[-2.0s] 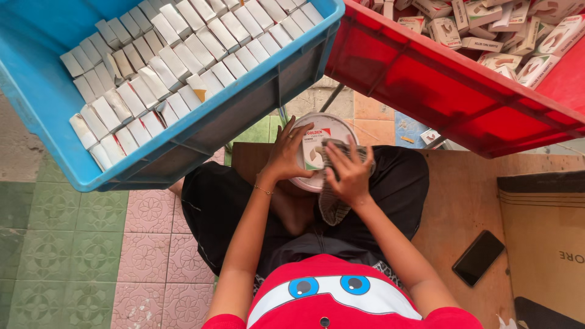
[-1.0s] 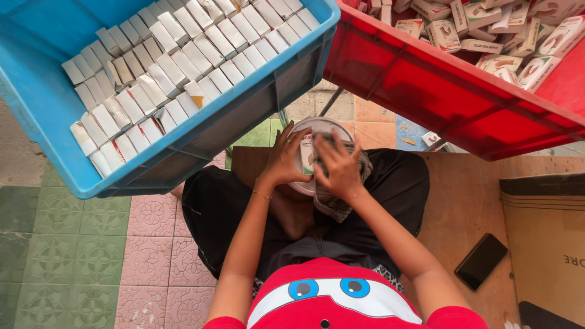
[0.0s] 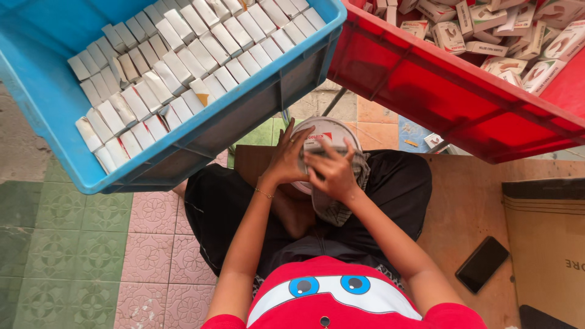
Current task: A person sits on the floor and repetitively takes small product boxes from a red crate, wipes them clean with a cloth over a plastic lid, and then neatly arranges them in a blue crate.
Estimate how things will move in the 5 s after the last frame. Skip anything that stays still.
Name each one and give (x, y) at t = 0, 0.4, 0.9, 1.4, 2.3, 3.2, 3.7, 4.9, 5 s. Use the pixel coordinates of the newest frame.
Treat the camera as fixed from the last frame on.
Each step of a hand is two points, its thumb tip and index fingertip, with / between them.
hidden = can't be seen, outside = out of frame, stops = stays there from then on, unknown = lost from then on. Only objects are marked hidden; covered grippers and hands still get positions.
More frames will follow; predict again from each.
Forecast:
gray checkered cloth: (338, 187) (338, 193) (332, 183) (336, 183) (340, 186) (336, 193) (338, 184) (349, 193) (352, 193)
left hand: (313, 183)/(315, 133) (310, 186)/(316, 134) (313, 186)/(315, 134) (311, 185)/(317, 135) (314, 188)/(316, 134) (313, 185)/(317, 135) (312, 184)/(318, 135) (333, 183)/(336, 135) (331, 182)/(338, 133)
right hand: (310, 174)/(305, 167) (312, 188)/(307, 179) (313, 169)/(305, 160) (331, 161)/(319, 148) (339, 164)/(329, 157) (331, 183)/(321, 169) (311, 176)/(305, 158) (361, 175)/(357, 166) (367, 171)/(364, 162)

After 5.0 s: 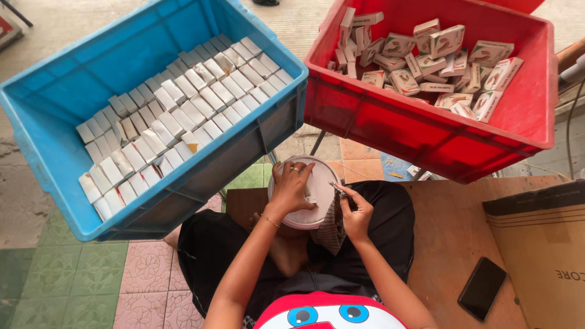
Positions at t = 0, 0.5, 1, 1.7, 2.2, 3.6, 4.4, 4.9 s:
gray checkered cloth: (332, 221) (329, 217) (328, 219) (324, 219) (327, 223) (321, 218) (325, 220) (323, 213)
left hand: (313, 214)/(314, 169) (307, 214)/(298, 170) (303, 214)/(296, 171) (305, 213)/(298, 171) (308, 216)/(296, 172) (308, 215)/(297, 170) (299, 218)/(299, 169) (295, 211)/(286, 170)
right hand: (342, 199)/(338, 192) (308, 202)/(297, 185) (310, 218)/(294, 206) (305, 202)/(293, 192) (318, 217)/(306, 199) (308, 203)/(296, 195) (301, 219)/(287, 207) (299, 216)/(293, 192)

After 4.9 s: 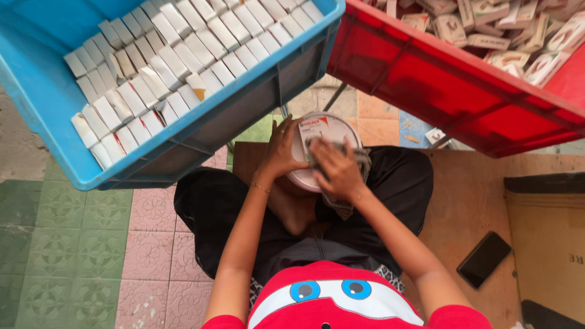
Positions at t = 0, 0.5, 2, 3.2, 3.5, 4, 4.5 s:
right hand: (314, 178)/(311, 151) (295, 176)/(299, 143) (302, 171)/(301, 146) (318, 189)/(314, 169) (302, 170)/(300, 150) (318, 155)/(316, 140) (309, 176)/(301, 165)

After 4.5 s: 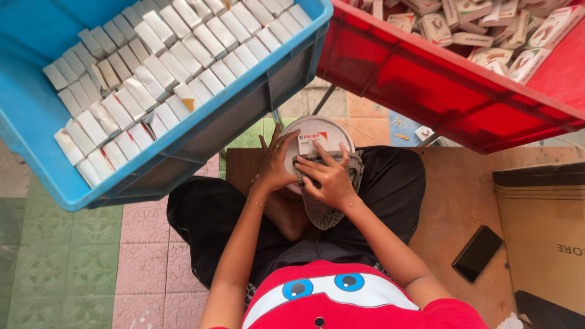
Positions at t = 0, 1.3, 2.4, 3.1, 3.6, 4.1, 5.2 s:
small white printed product box: (314, 150) (314, 153) (318, 159) stops
gray checkered cloth: (330, 188) (336, 190) (339, 198) (331, 188) (339, 188) stops
left hand: (305, 184)/(301, 137) (310, 186)/(301, 139) (328, 182)/(327, 137) (321, 193)/(310, 142) (319, 192)/(314, 141) stops
right hand: (305, 183)/(296, 173) (321, 179)/(315, 163) (340, 171)/(335, 168) (332, 176)/(311, 164) (326, 171)/(307, 156) (324, 199)/(308, 178) (340, 165)/(336, 166)

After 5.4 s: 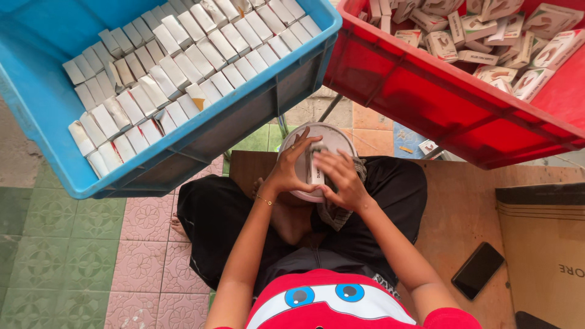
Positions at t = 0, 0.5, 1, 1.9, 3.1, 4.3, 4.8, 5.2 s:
small white printed product box: (317, 164) (318, 160) (314, 162) (323, 155) (320, 151) (318, 150) (322, 156) (316, 157)
left hand: (321, 196)/(321, 144) (319, 195)/(322, 144) (317, 195)/(318, 145) (323, 190)/(314, 145) (312, 176)/(311, 137) (313, 165)/(313, 138) (321, 186)/(314, 139) (311, 164)/(294, 143)
right hand: (318, 192)/(313, 167) (328, 216)/(323, 194) (326, 168)/(312, 154) (311, 201)/(315, 170) (313, 172)/(317, 150) (301, 196)/(303, 168) (350, 167)/(344, 150) (325, 153)/(332, 142)

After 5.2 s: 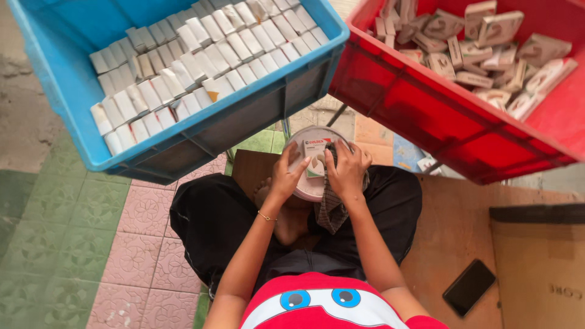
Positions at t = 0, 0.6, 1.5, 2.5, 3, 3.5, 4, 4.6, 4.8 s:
small white printed product box: (317, 158) (319, 162) (156, 20) (131, 18) (155, 35) (146, 37) (157, 36) hidden hidden
left hand: (312, 163)/(297, 143) (312, 163)/(307, 151) (157, 30)/(132, 6) outside outside/(157, 22) outside/(147, 23) outside/(128, 5) (280, 70)/(258, 47) (347, 61)/(336, 37)
right hand: (326, 154)/(334, 145) (337, 157)/(330, 148) (184, 74)/(187, 25) (162, 62)/(148, 18) (170, 60)/(164, 54) (163, 52)/(154, 45) (147, 26)/(147, 30) (280, 59)/(278, 51) (378, 45)/(376, 33)

